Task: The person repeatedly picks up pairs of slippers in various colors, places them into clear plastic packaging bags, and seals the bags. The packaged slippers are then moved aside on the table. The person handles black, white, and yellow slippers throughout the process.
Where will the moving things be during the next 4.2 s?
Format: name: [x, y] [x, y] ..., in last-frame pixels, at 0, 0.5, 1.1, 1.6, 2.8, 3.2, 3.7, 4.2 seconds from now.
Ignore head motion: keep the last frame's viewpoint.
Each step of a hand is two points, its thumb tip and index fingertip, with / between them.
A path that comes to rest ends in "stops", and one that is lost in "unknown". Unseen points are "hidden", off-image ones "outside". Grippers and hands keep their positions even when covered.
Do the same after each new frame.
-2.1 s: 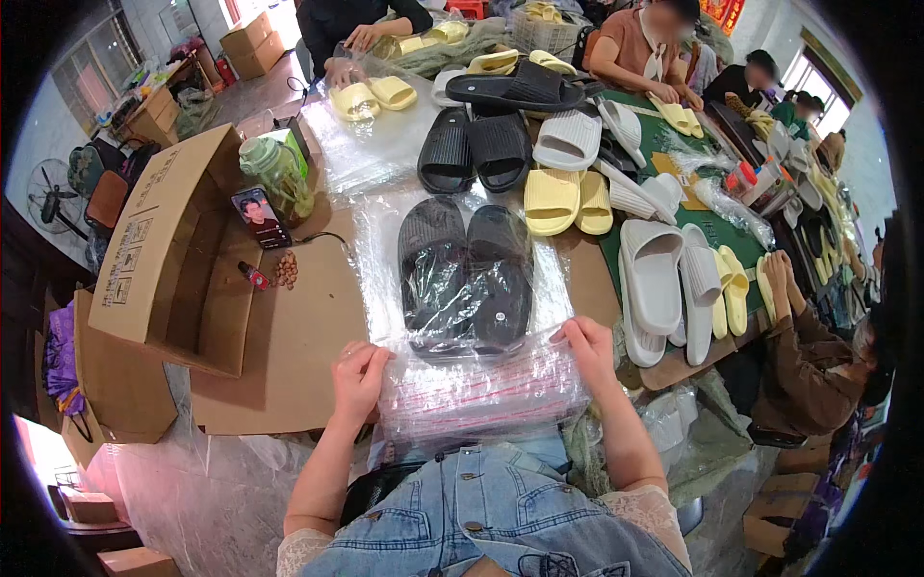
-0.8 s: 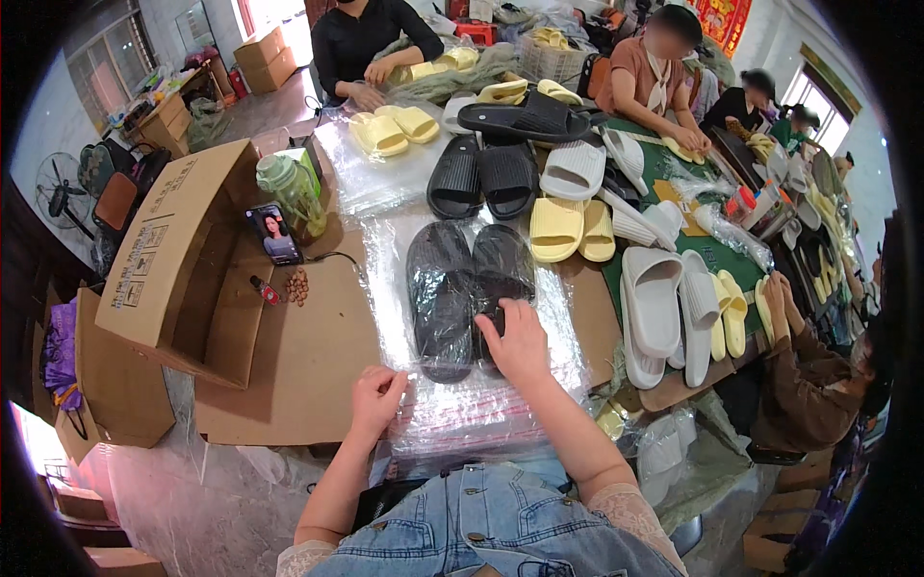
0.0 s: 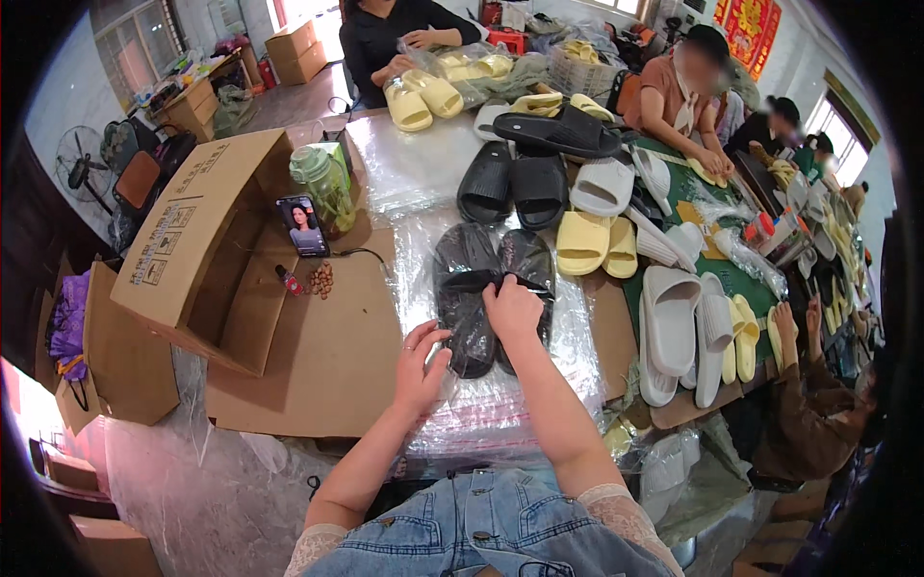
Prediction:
black slippers in clear bag: [494, 299] [536, 359] [654, 491] [657, 457] [672, 451] stops
pair of light grey slippers: [690, 323] [690, 323] [690, 323] [690, 323] [690, 323] [690, 323] [690, 318] [633, 364]
left hand: [447, 353]/[446, 336] [447, 358]/[431, 321] [448, 366]/[439, 333] [442, 365]/[433, 332] [447, 366]/[442, 342] [450, 367]/[444, 341] [454, 366]/[448, 341] [488, 407]/[485, 361]
right hand: [492, 285]/[505, 293] [527, 354]/[540, 360] [650, 500]/[658, 505] [652, 454]/[657, 457] [668, 384]/[674, 393] [695, 317]/[717, 336] [695, 294]/[703, 303] [646, 368]/[650, 356]

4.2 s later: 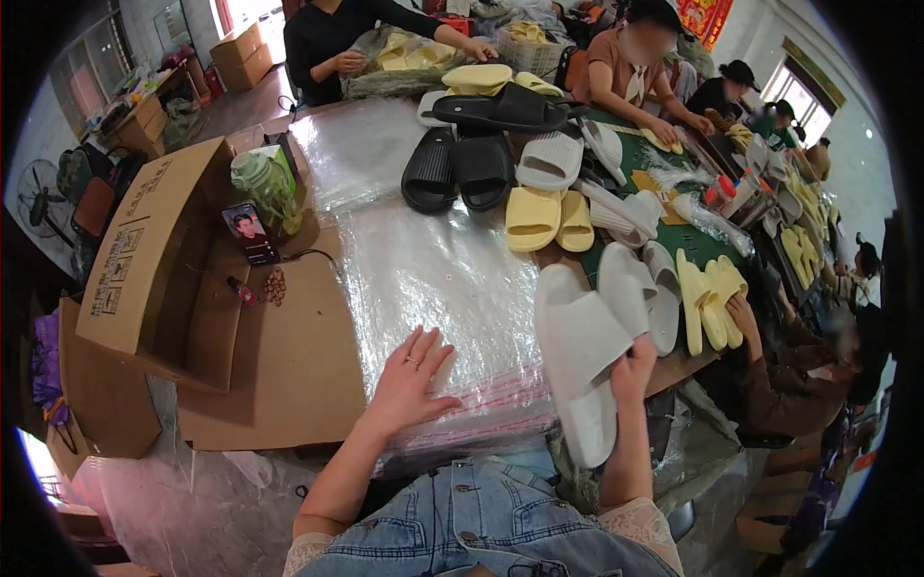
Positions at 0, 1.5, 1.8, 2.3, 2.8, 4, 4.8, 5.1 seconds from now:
pair of light grey slippers: [599, 339] [537, 413] [521, 412] [481, 373] [474, 334] [443, 331] [450, 298] [441, 301]
left hand: [457, 397]/[447, 350] [444, 339]/[445, 333] [464, 342]/[465, 334] [473, 352]/[477, 342] [464, 375]/[469, 365] [490, 371]/[511, 338] [490, 401]/[507, 369] [434, 387]/[430, 345]
right hand: [615, 340]/[617, 328] [543, 398]/[545, 388] [530, 392]/[547, 390] [476, 363]/[491, 361] [470, 326]/[486, 329] [448, 360]/[451, 331] [446, 286]/[458, 275] [438, 311]/[456, 295]

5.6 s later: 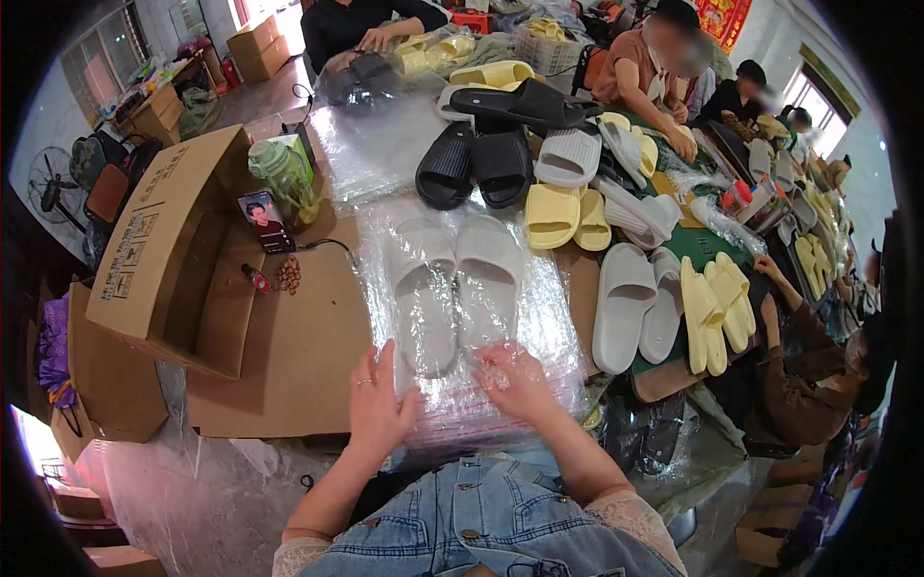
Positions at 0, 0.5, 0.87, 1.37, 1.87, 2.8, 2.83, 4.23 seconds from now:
left hand: [414, 395]/[386, 344] [367, 387]/[362, 348] [370, 397]/[367, 359] [374, 396]/[387, 371] [366, 421]/[367, 386] [393, 393]/[392, 392] [392, 388]/[392, 389] [448, 383]/[444, 342]
right hand: [477, 376]/[479, 351] [556, 361]/[550, 335] [552, 390]/[545, 358] [527, 247]/[532, 255] [565, 332]/[559, 309] [568, 355]/[563, 357] [568, 350]/[564, 354] [474, 382]/[481, 336]

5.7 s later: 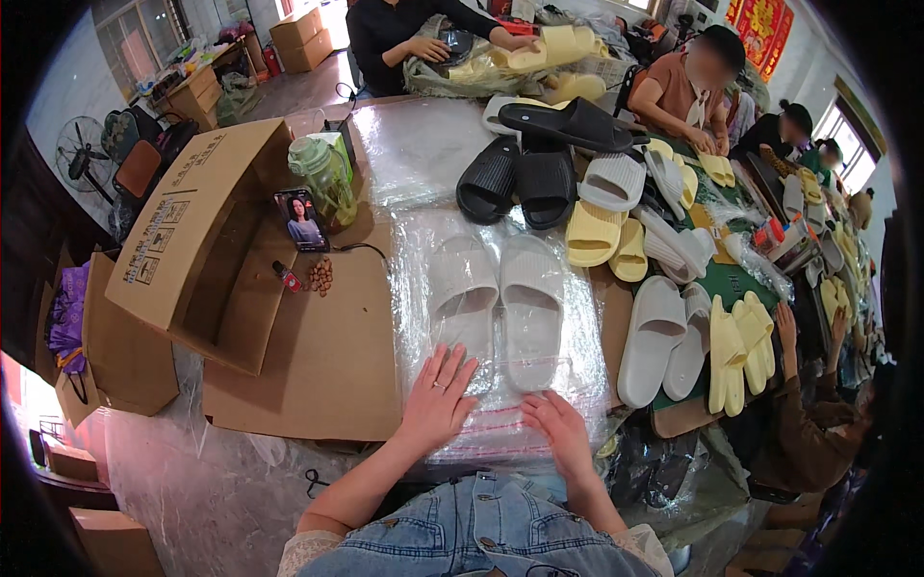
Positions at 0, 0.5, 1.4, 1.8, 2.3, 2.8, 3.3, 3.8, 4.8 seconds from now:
pair of light grey slippers: [497, 312] [495, 314] [507, 330] [567, 386] [594, 403] [708, 521] [692, 511] [694, 512] [672, 489]
clear plastic bag: [497, 320] [495, 322] [503, 334] [554, 387] [581, 403] [710, 522] [694, 513] [694, 514] [665, 492]
left hand: [472, 401]/[472, 363] [467, 398]/[466, 359] [455, 408]/[453, 363] [446, 396]/[437, 347] stops
right hand: [539, 408]/[539, 392] [495, 374]/[499, 359] [514, 382]/[513, 380] [599, 427]/[581, 412] [639, 430]/[628, 428] [739, 528]/[738, 537] [717, 500]/[724, 511] [711, 512]/[707, 516] [646, 492]/[649, 503]

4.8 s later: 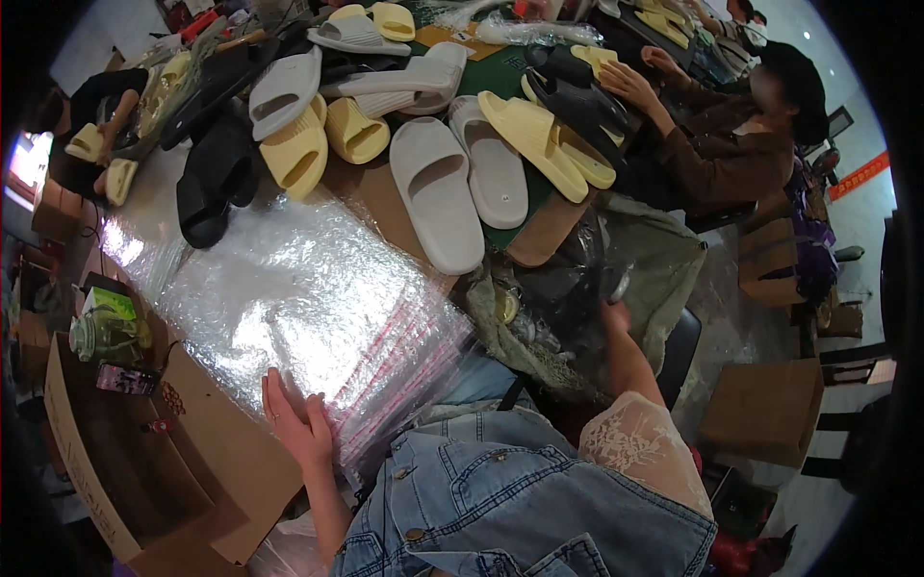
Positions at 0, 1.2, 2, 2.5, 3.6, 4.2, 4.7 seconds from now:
pair of light grey slippers: [459, 180] [465, 162] [455, 345] [428, 338] [321, 325] [322, 315] [312, 325]
clear plastic bag: [318, 317] [318, 317] [309, 314] [301, 312] [287, 318] stops
left hand: [310, 398]/[274, 372] [326, 389]/[286, 368] [312, 365]/[308, 360] [322, 337]/[318, 330] [335, 368]/[329, 358] [363, 390]/[360, 381] [368, 354]/[355, 316]
right hand: [599, 298]/[611, 303] [463, 139]/[480, 139] [447, 318]/[422, 319] [460, 321]/[452, 308] [333, 321]/[335, 310] [324, 316]/[334, 306] [320, 342]/[327, 323]

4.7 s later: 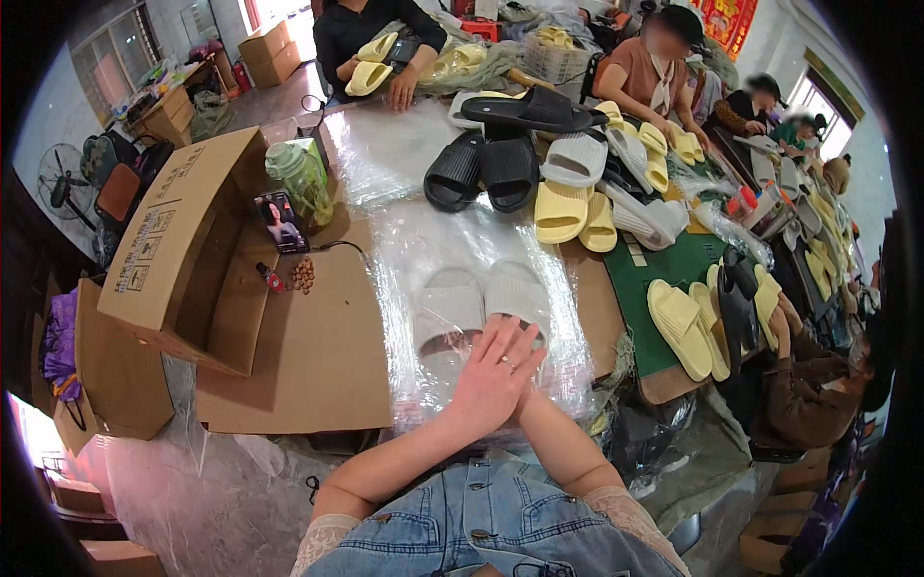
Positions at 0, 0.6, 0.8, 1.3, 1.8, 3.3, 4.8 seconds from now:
pair of light grey slippers: [482, 329] [480, 319] [494, 322] [492, 318] [476, 325] [478, 299] [478, 299]
left hand: [524, 378]/[540, 347] [519, 391]/[534, 357] [468, 388]/[430, 330] [469, 427]/[455, 392] [463, 429]/[471, 426] [419, 394]/[402, 342] [402, 385]/[403, 384]
right hand: [472, 345]/[486, 336] [477, 316]/[492, 312] [497, 313]/[513, 310] [507, 306]/[521, 310] [482, 307]/[495, 305] [561, 353]/[568, 337] [566, 360]/[562, 359]

